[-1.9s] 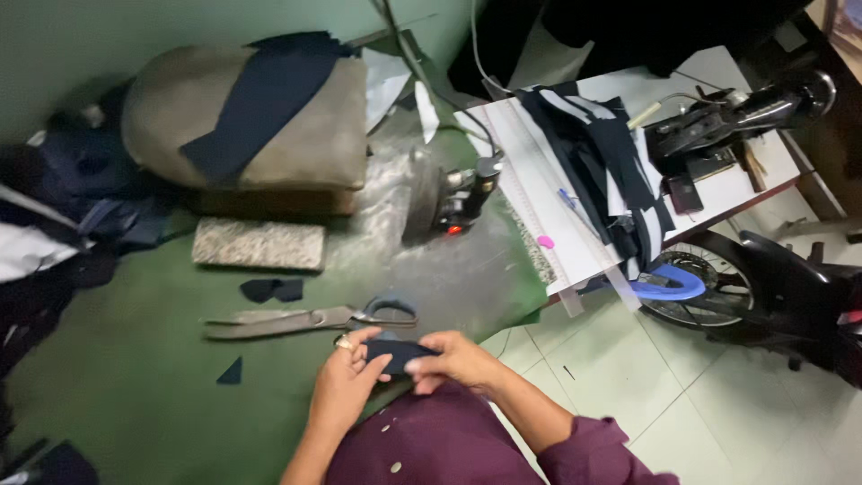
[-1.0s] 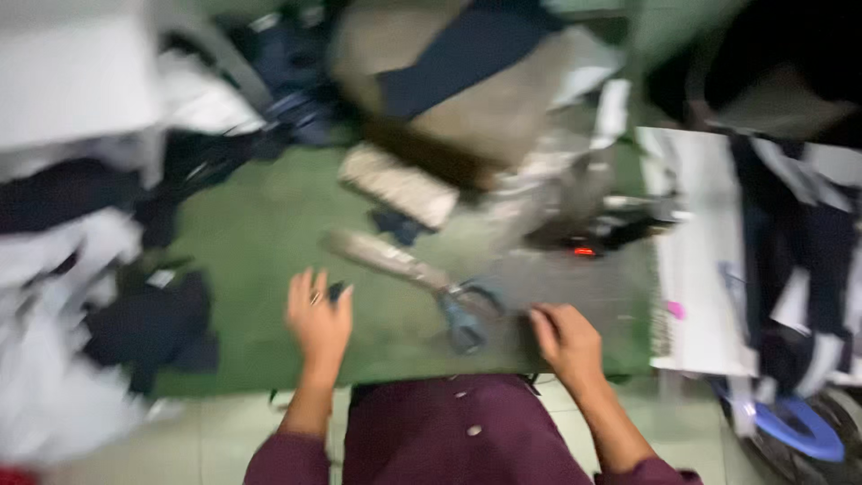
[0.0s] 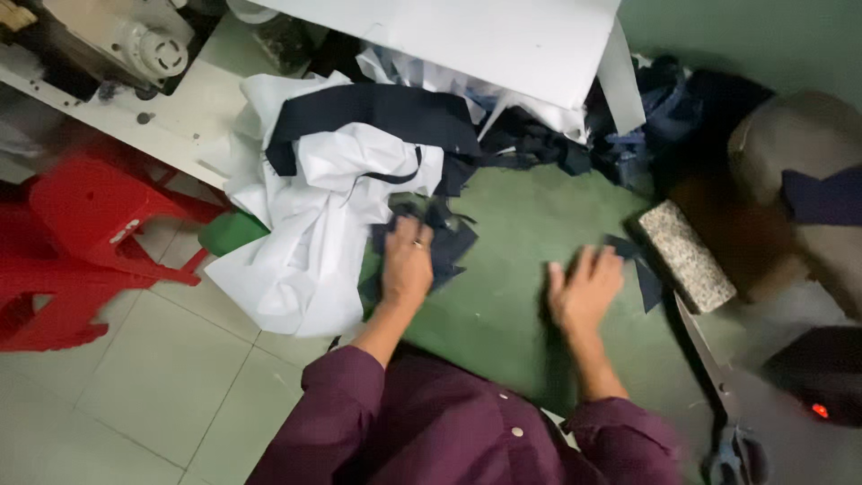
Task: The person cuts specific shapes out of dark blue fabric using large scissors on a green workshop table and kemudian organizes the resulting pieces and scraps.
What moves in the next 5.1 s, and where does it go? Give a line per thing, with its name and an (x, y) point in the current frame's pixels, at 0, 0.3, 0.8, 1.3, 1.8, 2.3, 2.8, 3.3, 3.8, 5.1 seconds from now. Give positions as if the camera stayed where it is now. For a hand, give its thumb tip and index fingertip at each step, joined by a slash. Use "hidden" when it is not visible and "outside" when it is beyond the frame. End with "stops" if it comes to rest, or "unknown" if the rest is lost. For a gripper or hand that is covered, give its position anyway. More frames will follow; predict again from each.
bunch of small dark blue scraps: (428, 245) (529, 287) (517, 315) (572, 312) (604, 288) (585, 238) (566, 252) (628, 365) (546, 194) (578, 307)
long dark blue fabric strip: (370, 110) (370, 110) (372, 115) (494, 157) (532, 243) (542, 227) hidden hidden hidden hidden
clump of dark fabric trimmings: (532, 143) (532, 143) (532, 143) (532, 143) (532, 143) (547, 147) (557, 271) hidden hidden hidden
heap of white fabric scraps: (312, 216) (312, 216) (312, 216) (312, 216) (312, 216) (312, 216) (312, 216) (318, 195) (317, 204) (418, 331)
left hand: (431, 250)/(430, 230) (516, 300)/(525, 278) (409, 122)/(410, 106) (579, 198)/(588, 188) (520, 206)/(522, 199) (536, 153)/(523, 156) (560, 263)/(567, 263) (431, 174)/(438, 165) (358, 212)/(299, 189) (453, 324)/(473, 304)
right hand: (554, 271)/(582, 251) (522, 314)/(562, 281) (521, 318)/(510, 296) (544, 321)/(579, 272) (628, 296)/(636, 277) (556, 258)/(609, 220) (545, 291)/(551, 254) (615, 402)/(631, 370) (529, 225)/(544, 192) (561, 331)/(572, 318)

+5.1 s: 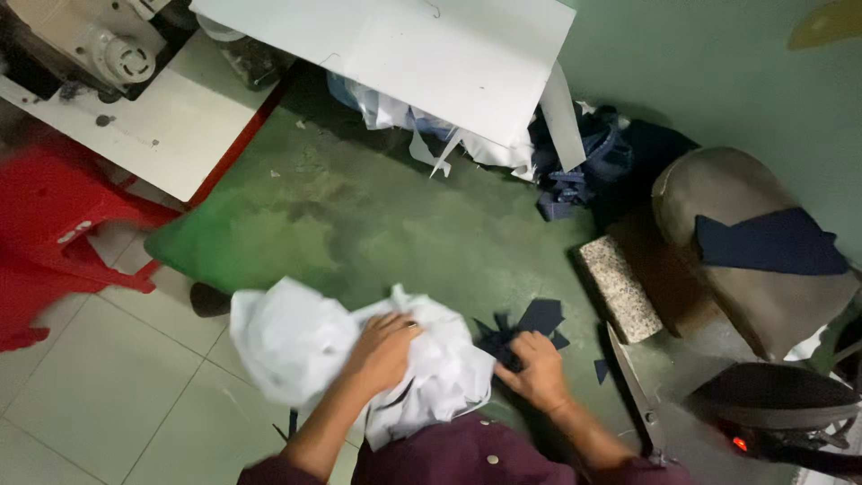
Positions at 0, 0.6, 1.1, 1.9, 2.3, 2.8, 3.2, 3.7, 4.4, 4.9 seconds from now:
large blue-handled scissors: (646, 415) (646, 415) (646, 415) (646, 415) (646, 415) (685, 417) (698, 436) (725, 465) (713, 420) (713, 420)
bunch of small dark blue scraps: (519, 337) (494, 357) (522, 155) (570, 114) stops
heap of white fabric scraps: (364, 353) (308, 440) (240, 397) (255, 65) (393, 77) stops
left hand: (394, 347)/(416, 329) (254, 458)/(252, 436) (193, 471)/(198, 447) (201, 134)/(192, 108) (244, 172)/(232, 169) (499, 387)/(528, 356) (486, 261)/(475, 262) (549, 349)/(532, 350) (561, 352)/(544, 353) (537, 271)/(527, 277)
right hand: (499, 360)/(511, 347) (481, 380)/(490, 357) (509, 169)/(499, 146) (541, 370)/(548, 348) (593, 408)/(604, 396) (651, 417)/(683, 410) (667, 434)/(683, 430) (697, 465)/(717, 457) (657, 395)/(654, 384) (830, 278)/(847, 274)

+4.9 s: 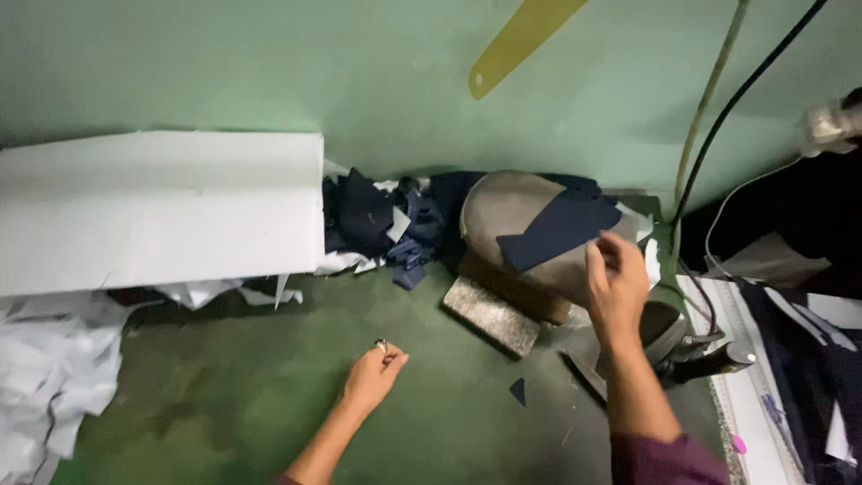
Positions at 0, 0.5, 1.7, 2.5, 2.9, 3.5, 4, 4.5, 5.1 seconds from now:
padded brown pressing block: (545, 236) (536, 248) (500, 238) (495, 249) (503, 276) (516, 255) (524, 230) (551, 205) (551, 205)
tapered dark blue fabric panel: (559, 229) (559, 229) (559, 229) (559, 229) (533, 226) (239, 467) (269, 470) (272, 471) (236, 432)
bundle of chalk-marked dark blue fabric: (519, 179) (519, 179) (521, 208) (520, 204) (538, 155) (394, 326) (374, 356) stops
speckled granite block: (492, 317) (492, 317) (492, 317) (492, 317) (492, 317) (492, 317) (492, 317) (492, 317) (482, 291)
left hand: (405, 353)/(403, 361) (490, 217)/(472, 226) (452, 276)/(443, 273) (498, 304)/(507, 308) (499, 295)/(499, 310) (236, 426)/(246, 416) (330, 432)/(302, 413) outside (255, 384)/(242, 373)
right hand: (591, 250)/(600, 239) (560, 204)/(579, 204) (524, 216)/(510, 200) (526, 212)/(517, 192) (569, 154)/(558, 118) (408, 329)/(417, 302) (484, 283)/(517, 234) (490, 285)/(506, 250) (446, 306)/(454, 284)

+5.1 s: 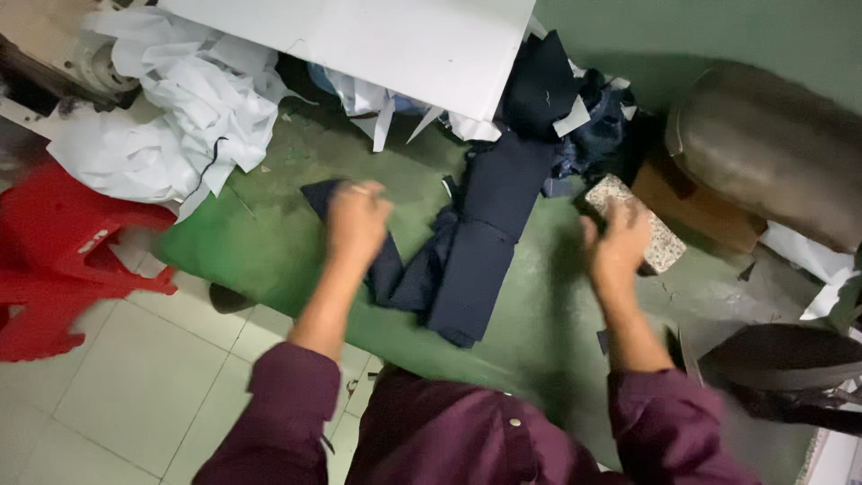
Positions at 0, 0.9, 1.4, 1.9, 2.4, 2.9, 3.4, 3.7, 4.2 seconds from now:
large blue-handled scissors: (690, 364) (690, 364) (690, 364) (690, 364) (690, 364) (699, 416) (666, 407) (583, 354) (564, 325)
tapered dark blue fabric panel: (357, 236) (410, 286) (410, 286) (410, 286) (410, 286) (401, 283) (539, 359) (523, 369) (523, 369)
bundle of chalk-marked dark blue fabric: (488, 236) (534, 279) (529, 286) (537, 288) (538, 292) (506, 294) (483, 268) stops
left hand: (384, 204)/(376, 190) (527, 321)/(509, 316) (530, 272)/(534, 269) (524, 292)/(520, 294) (545, 290)/(540, 277) (504, 286)/(496, 282) (491, 246)/(481, 249) (473, 230)/(477, 258) (469, 231)/(476, 259)
right hand: (582, 223)/(606, 204) (545, 308)/(547, 297) (555, 297)/(557, 291) (557, 294)/(555, 295) (548, 318)/(549, 313) (664, 372)/(709, 365) (645, 358)/(653, 357) (551, 332)/(561, 341) (507, 298)/(528, 305)

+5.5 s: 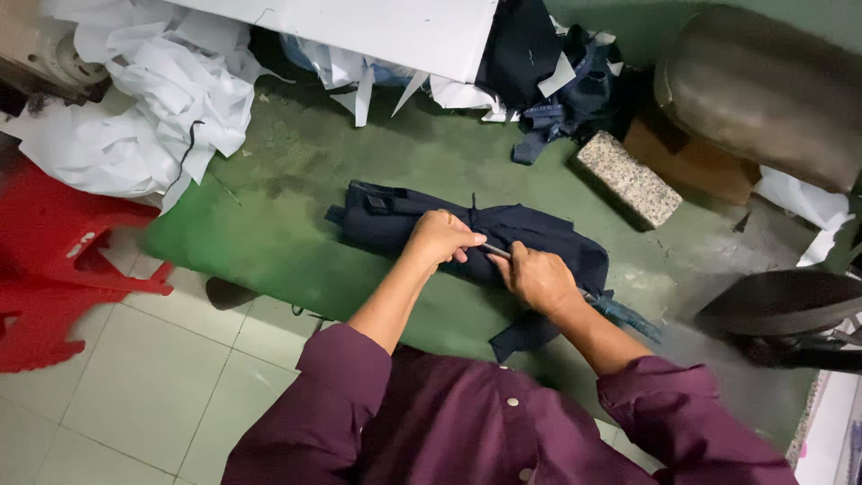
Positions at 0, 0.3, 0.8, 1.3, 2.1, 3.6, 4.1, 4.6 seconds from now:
large blue-handled scissors: (550, 276) (551, 277) (660, 327) (669, 335) (672, 351) stops
bundle of chalk-marked dark blue fabric: (471, 237) (472, 235) (469, 258) (466, 269) (456, 278) (447, 267) stops
bunch of long dark blue offcuts: hidden hidden (477, 255) (477, 255) (461, 264) (662, 194) (547, 195) (381, 197)
left hand: (479, 240)/(469, 238) (480, 238)/(471, 238) (411, 267)/(407, 266) (386, 295)/(378, 300) (389, 333)/(379, 337) (387, 281)/(353, 249) (447, 282)/(442, 261) (351, 219)/(346, 232)
right hand: (497, 262)/(518, 262) (496, 262)/(518, 263) (640, 295)/(651, 286) (632, 288)/(660, 277) (456, 282)/(455, 245) (730, 196)/(721, 194) unknown

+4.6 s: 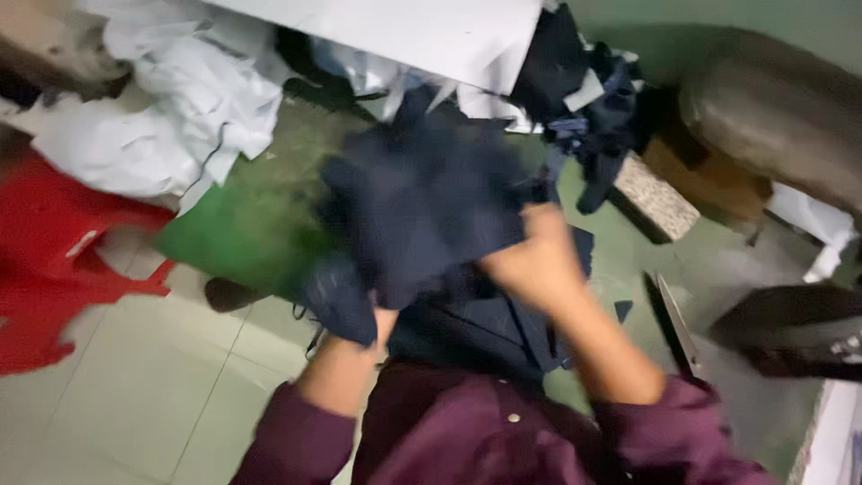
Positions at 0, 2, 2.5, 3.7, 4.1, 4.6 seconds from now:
large blue-handled scissors: (684, 348) (684, 348) (696, 362) (722, 373) stops
bundle of chalk-marked dark blue fabric: (485, 323) (485, 323) (485, 323) (524, 296) (532, 291) (536, 291)
bunch of long dark blue offcuts: (424, 202) (612, 104) (600, 107) stops
left hand: (395, 223)/(388, 236) (610, 127)/(655, 52) (517, 159)/(533, 132) (442, 245)/(432, 225) (532, 249)/(557, 209) (577, 77)/(587, 61)
right hand: (485, 241)/(504, 185) (650, 385)/(654, 380) (675, 363)/(703, 355) (585, 323)/(608, 328) (599, 349)/(650, 339) (591, 339)/(633, 326)

